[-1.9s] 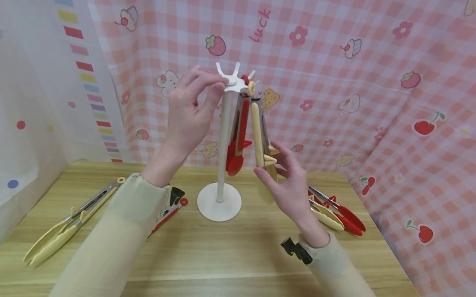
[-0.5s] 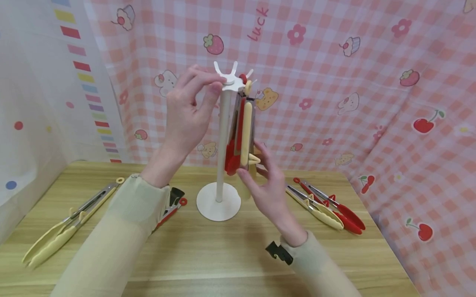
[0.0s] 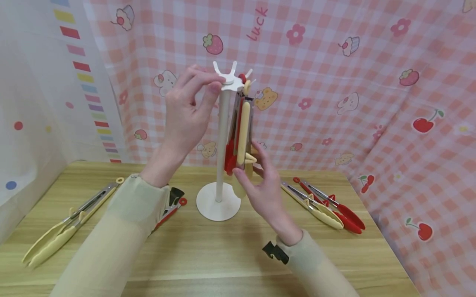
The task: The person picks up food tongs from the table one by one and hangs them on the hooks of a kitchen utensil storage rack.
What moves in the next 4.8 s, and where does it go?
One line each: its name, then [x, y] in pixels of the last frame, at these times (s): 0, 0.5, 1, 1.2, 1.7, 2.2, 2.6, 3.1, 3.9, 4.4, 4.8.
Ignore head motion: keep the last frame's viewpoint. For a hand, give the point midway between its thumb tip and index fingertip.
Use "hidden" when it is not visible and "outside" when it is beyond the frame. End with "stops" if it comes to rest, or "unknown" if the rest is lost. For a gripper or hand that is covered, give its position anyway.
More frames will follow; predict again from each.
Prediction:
right hand: [242, 154] [241, 153] [241, 153] [241, 152] [240, 152] [240, 153] [243, 154] [255, 158] [280, 165] [286, 168] [289, 174]

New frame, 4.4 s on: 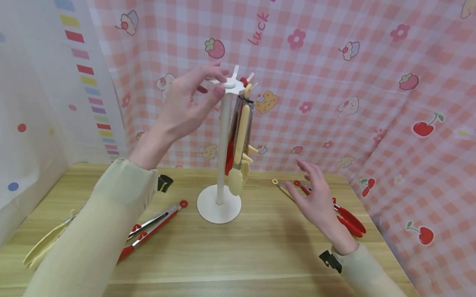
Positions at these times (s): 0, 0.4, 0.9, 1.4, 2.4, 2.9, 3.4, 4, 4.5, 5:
yellow silicone-tipped tongs: [287, 191] [287, 191] [287, 191] [287, 191] [287, 191] [287, 191] [301, 201] stops
left hand: [226, 87] [230, 86] [230, 86] [230, 88] [229, 91] [230, 91] [229, 91] [231, 92] [234, 93] [238, 94]
right hand: [287, 171] [290, 177] [292, 180] [298, 185] [300, 193] [302, 198] [302, 200] [302, 201] [303, 201] [304, 206]

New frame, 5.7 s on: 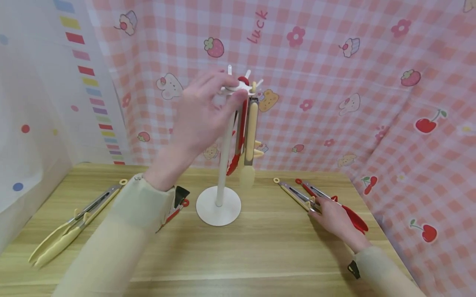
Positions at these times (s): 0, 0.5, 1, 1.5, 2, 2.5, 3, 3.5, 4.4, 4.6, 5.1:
yellow silicone-tipped tongs: [304, 200] [304, 201] [304, 201] [303, 199] [303, 191] [303, 184] [303, 180] [303, 176] [302, 168] [301, 166] [299, 163]
right hand: [306, 207] [306, 207] [306, 207] [305, 204] [303, 196] [304, 189] [303, 188] [303, 186] [302, 181] stops

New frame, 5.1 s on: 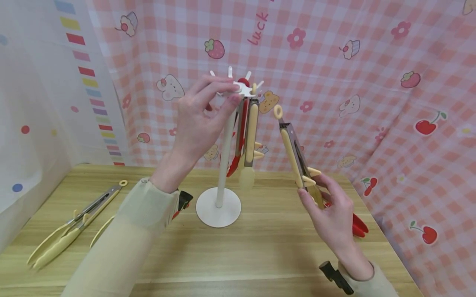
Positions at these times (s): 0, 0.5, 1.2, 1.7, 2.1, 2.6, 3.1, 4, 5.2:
yellow silicone-tipped tongs: [300, 164] [297, 161] [292, 157] [288, 154] [286, 153] [283, 152] [279, 152] [272, 154] [263, 156]
right hand: [300, 181] [297, 179] [293, 174] [290, 171] [288, 170] [286, 170] [283, 170] [276, 172] [263, 174]

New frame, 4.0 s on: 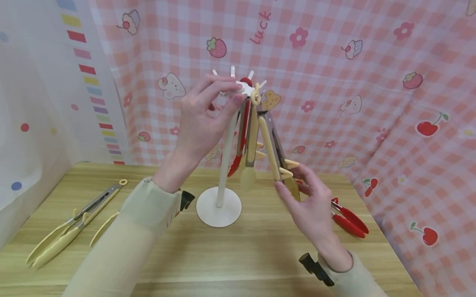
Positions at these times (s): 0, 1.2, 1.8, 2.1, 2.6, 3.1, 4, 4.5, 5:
yellow silicone-tipped tongs: [274, 154] [264, 155] [260, 155] [257, 155] [256, 154] [255, 153] [252, 153] stops
right hand: [278, 172] [264, 174] [258, 172] [257, 171] [255, 170] [253, 169] [250, 167] stops

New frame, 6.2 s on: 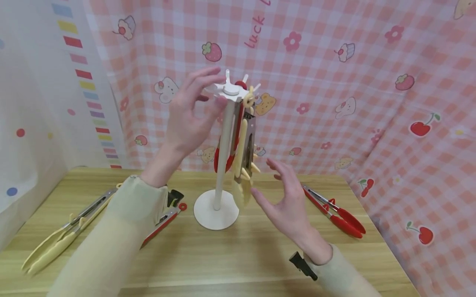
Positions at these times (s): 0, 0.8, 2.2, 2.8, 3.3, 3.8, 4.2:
left hand: [224, 91] [227, 93] [229, 96] [230, 96] stops
right hand: [258, 173] [281, 175] [305, 183] [311, 186] [312, 190] [315, 193] [317, 197]

